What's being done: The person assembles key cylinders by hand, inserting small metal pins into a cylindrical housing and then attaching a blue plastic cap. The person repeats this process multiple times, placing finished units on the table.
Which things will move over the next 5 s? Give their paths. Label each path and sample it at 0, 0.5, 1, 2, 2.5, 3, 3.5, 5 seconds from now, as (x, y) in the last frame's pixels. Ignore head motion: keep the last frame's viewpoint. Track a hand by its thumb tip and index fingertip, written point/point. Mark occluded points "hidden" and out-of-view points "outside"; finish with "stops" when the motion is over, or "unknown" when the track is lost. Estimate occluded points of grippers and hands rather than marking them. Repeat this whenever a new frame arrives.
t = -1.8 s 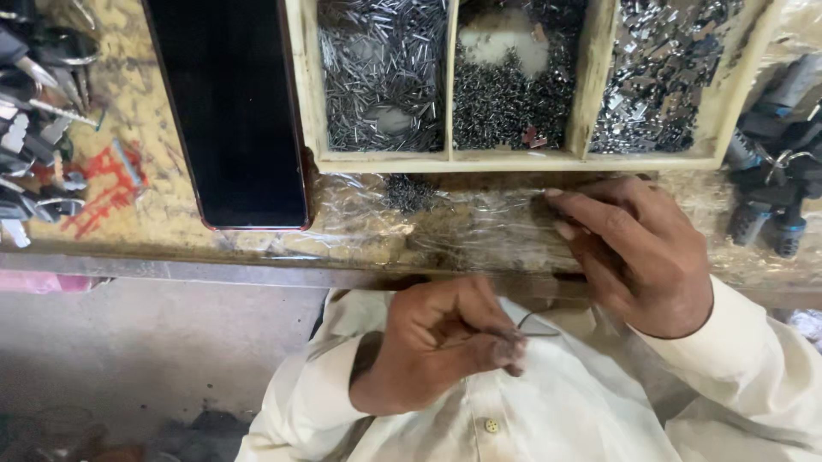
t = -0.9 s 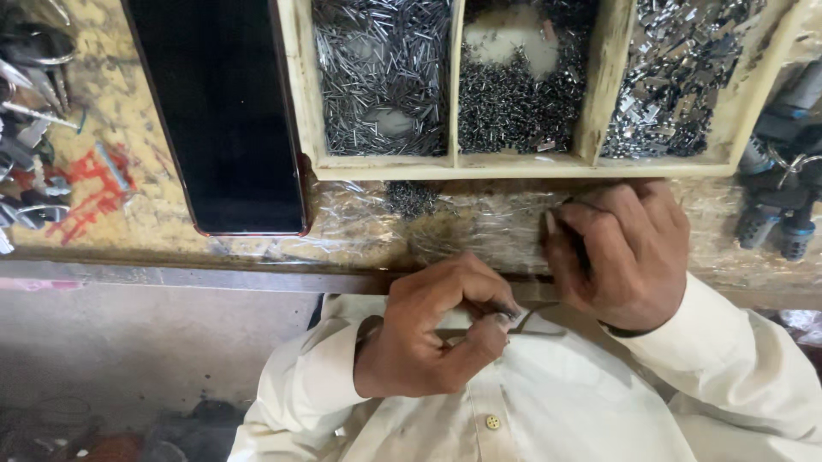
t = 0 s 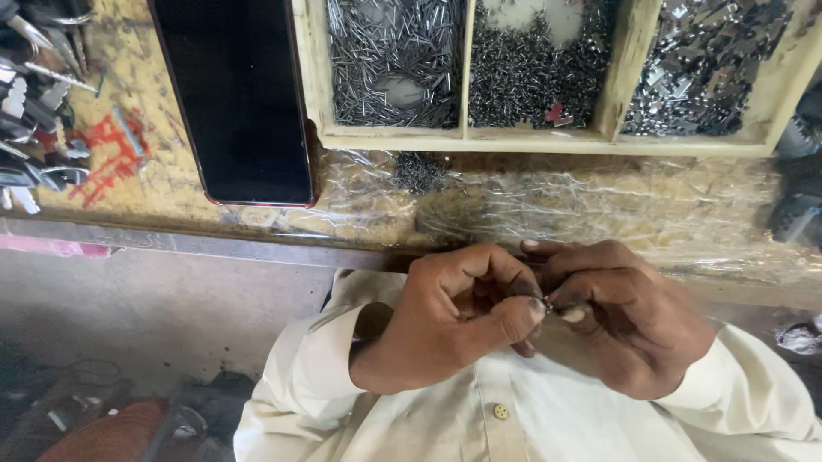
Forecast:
small metal lock insert: (545, 304) (520, 292) (515, 255) (506, 277) (538, 301) (536, 299) (535, 299) (542, 274)
left hand: (530, 312)/(530, 304) (524, 306)/(520, 291) (512, 269)/(508, 249) (503, 279)/(512, 267) (527, 304)/(534, 292) (521, 309)/(520, 304) (518, 307)/(515, 299) (531, 282)/(537, 270)
right hand: (567, 303)/(570, 293) (542, 298)/(547, 268) (534, 118)/(508, 85) (609, 251)/(623, 240) (597, 284)/(617, 274) (556, 315)/(563, 308) (551, 306)/(563, 294) unknown

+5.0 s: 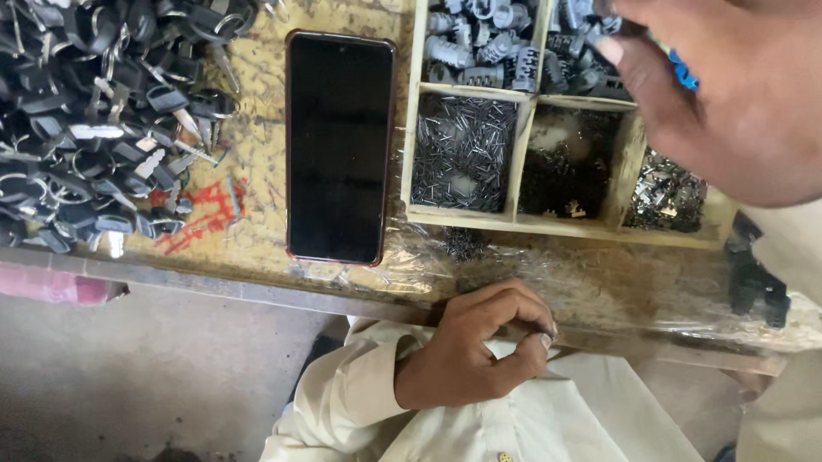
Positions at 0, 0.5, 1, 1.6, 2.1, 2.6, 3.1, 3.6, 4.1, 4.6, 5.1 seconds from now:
grey cylinder housing: hidden (555, 60) (560, 323) (551, 364) (556, 365) (556, 402) (534, 363) (529, 353) (524, 344) (534, 360) (548, 419)
blue plastic cap: hidden hidden hidden hidden hidden hidden hidden hidden (560, 353) (546, 363) (571, 434)
small metal lock insert: (550, 336) (549, 338) (536, 346) (543, 368) (539, 370) hidden hidden hidden hidden hidden hidden
left hand: (541, 343)/(545, 332) (537, 347)/(543, 335) (522, 346)/(528, 337) (531, 372)/(529, 369) (525, 375)/(523, 368) (523, 403)/(514, 393) (545, 389)/(541, 358) (546, 374)/(552, 364) (524, 357)/(518, 352) (517, 357)/(523, 350) (552, 444)/(570, 410)

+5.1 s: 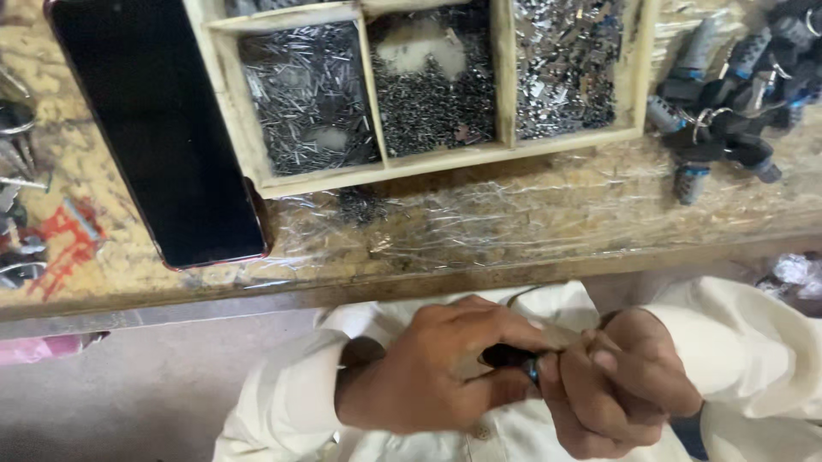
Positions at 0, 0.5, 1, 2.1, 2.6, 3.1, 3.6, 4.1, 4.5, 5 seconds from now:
grey cylinder housing: (511, 359) (478, 313) (512, 291) hidden hidden hidden hidden hidden hidden hidden
blue plastic cap: (532, 371) (492, 315) (527, 290) (534, 313) hidden hidden hidden hidden hidden hidden
bunch of keys with lock cylinders: (706, 131) (723, 119) (587, 221) (620, 247) (649, 177) stops
small metal lock insert: hidden hidden hidden hidden hidden hidden hidden hidden (444, 321) (469, 331)
left hand: (520, 384)/(532, 345) (491, 328)/(496, 299) (517, 305)/(523, 268) (529, 325)/(528, 291) (495, 329)/(464, 247) (497, 333)/(478, 276) (451, 332)/(455, 322) (475, 347)/(473, 332) (438, 318)/(446, 301) (457, 336)/(451, 325)
right hand: (527, 353)/(534, 357) (721, 152)/(738, 132) (603, 287)/(575, 267) (579, 339)/(604, 325) (635, 167)/(628, 128) (639, 144)/(639, 133) (513, 269)/(498, 234) (544, 225)/(551, 200) (506, 239)/(485, 215) (551, 320)/(553, 302)

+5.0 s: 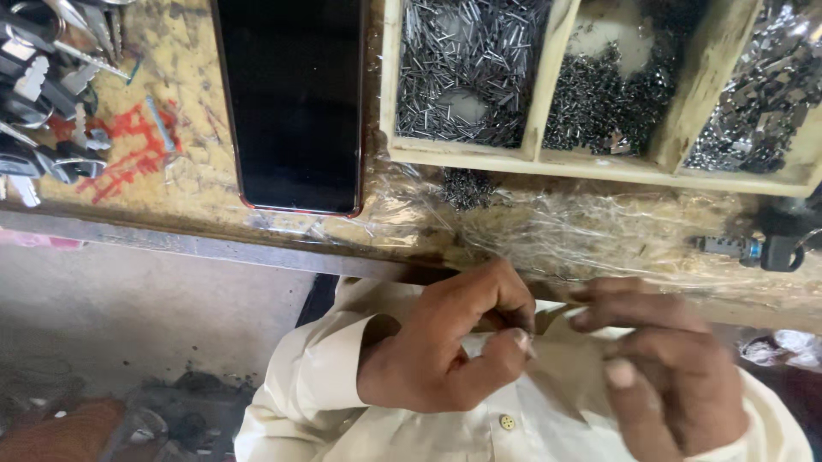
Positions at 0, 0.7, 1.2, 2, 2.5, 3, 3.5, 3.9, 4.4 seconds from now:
small metal lock insert: (529, 340) (559, 327) (560, 339) (553, 336) (549, 328) (550, 338) stops
left hand: (515, 342)/(510, 329) (547, 338)/(541, 324) (549, 346)/(545, 331) (548, 341)/(551, 326) (543, 336)/(540, 328) (545, 344)/(550, 333) (549, 346)/(554, 337) (545, 342)/(546, 333) (539, 338)/(540, 333)
right hand: (614, 349)/(622, 333) (582, 339)/(587, 324) (573, 335)/(582, 326) (607, 265)/(647, 245) (553, 345)/(588, 345) (572, 348)/(576, 346) (553, 375)/(568, 377) (588, 353)/(604, 354) (554, 346)/(583, 335)

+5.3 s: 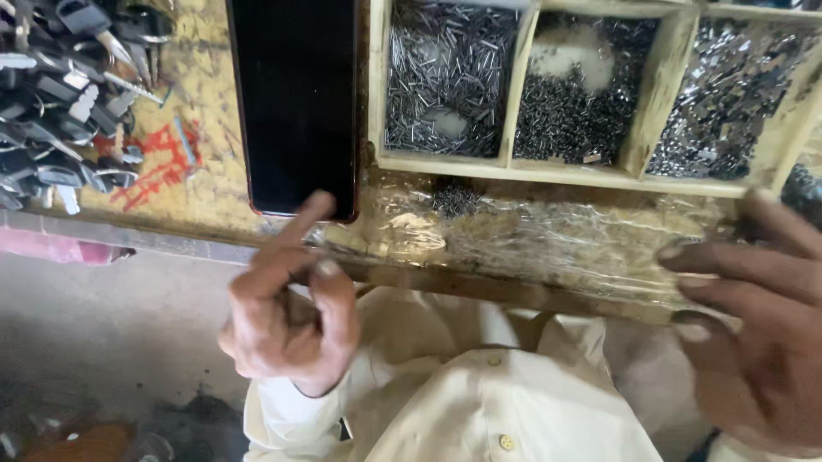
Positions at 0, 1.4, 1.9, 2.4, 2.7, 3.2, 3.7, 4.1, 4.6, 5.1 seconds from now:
grey cylinder housing: hidden (563, 331) (554, 358) (552, 367) (554, 356) (507, 372) hidden hidden hidden (522, 290)
blue plastic cap: hidden hidden hidden hidden hidden hidden hidden hidden outside (571, 303)
left hand: (345, 247)/(333, 241) (518, 358)/(525, 352) (531, 365)/(523, 355) (527, 370)/(515, 361) (534, 359)/(521, 347) (528, 382)/(541, 362) (550, 343)/(559, 337) (541, 342)/(554, 333) (542, 334)/(555, 322) (516, 306)/(517, 297)
right hand: (652, 314)/(681, 288) (571, 349)/(577, 319) (548, 374)/(555, 331) (553, 384)/(550, 330) (558, 354)/(575, 328) (651, 252)/(679, 213) outside (774, 16)/outside (748, 120)/(727, 80) (588, 317)/(600, 279)

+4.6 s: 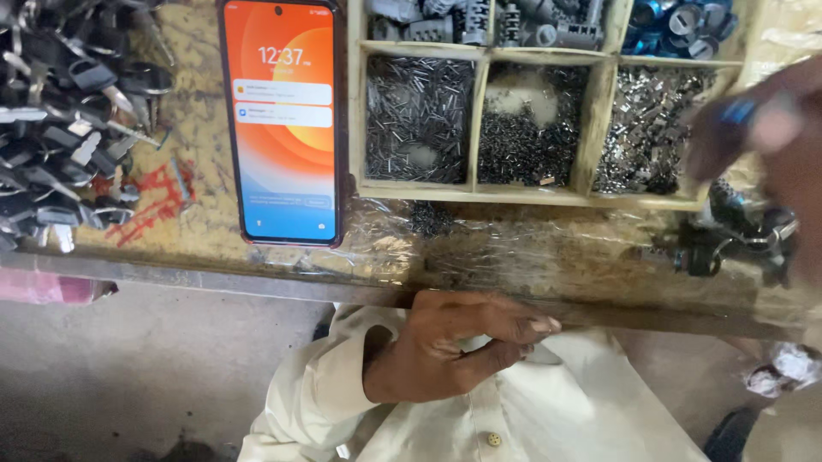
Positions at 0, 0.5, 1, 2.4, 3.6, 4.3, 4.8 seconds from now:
grey cylinder housing: hidden (498, 304) (501, 338) (515, 337) (527, 334) (527, 319) hidden
blue plastic cap: (735, 114) (546, 315) hidden (532, 344) (544, 339) (542, 319) (548, 321)
bunch of keys with lock cylinders: (726, 237) (726, 237) (726, 237) (705, 247) hidden (599, 283) (583, 282)
left hand: (520, 345)/(530, 333) (494, 320)/(493, 311) (498, 347)/(487, 290) (531, 357)/(539, 328) (540, 351)/(550, 319) (540, 333)/(549, 295) (530, 339)/(550, 310)
right hand: (677, 145)/(655, 112) (562, 328)/(569, 291) (524, 362)/(543, 343) (740, 267)/(758, 253) (708, 303)/(737, 271) (579, 349)/(583, 327) (572, 351)/(573, 332)

